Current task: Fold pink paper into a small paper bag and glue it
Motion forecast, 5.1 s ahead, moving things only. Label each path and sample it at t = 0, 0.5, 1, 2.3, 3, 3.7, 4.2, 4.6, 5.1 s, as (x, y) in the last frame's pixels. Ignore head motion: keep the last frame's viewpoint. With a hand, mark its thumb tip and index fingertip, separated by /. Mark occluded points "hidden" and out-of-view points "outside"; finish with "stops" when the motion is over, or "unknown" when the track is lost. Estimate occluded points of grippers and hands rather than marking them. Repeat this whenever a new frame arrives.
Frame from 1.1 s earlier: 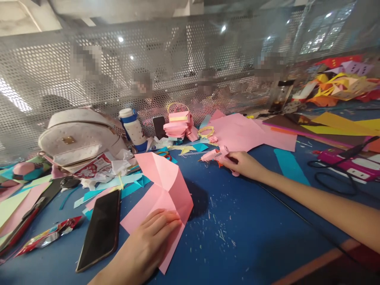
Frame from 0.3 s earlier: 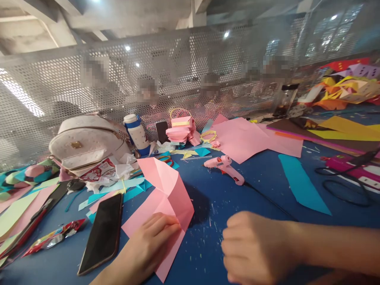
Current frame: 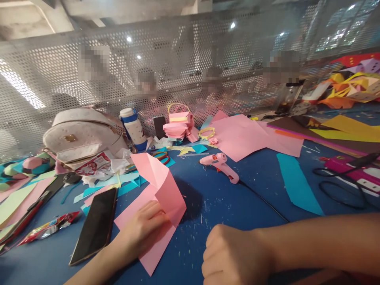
left hand: (166, 221)/(172, 224) (176, 214)/(176, 225) (175, 214)/(178, 224) (170, 220)/(166, 226) (172, 216)/(174, 223) (172, 214)/(174, 222) (171, 215)/(179, 218) (170, 216)/(173, 224) (164, 224)/(169, 219)
right hand: outside outside outside outside (202, 277)/(209, 275) (201, 281)/(209, 277) (200, 283)/(208, 279) (195, 230)/(188, 227) (192, 224)/(191, 228)

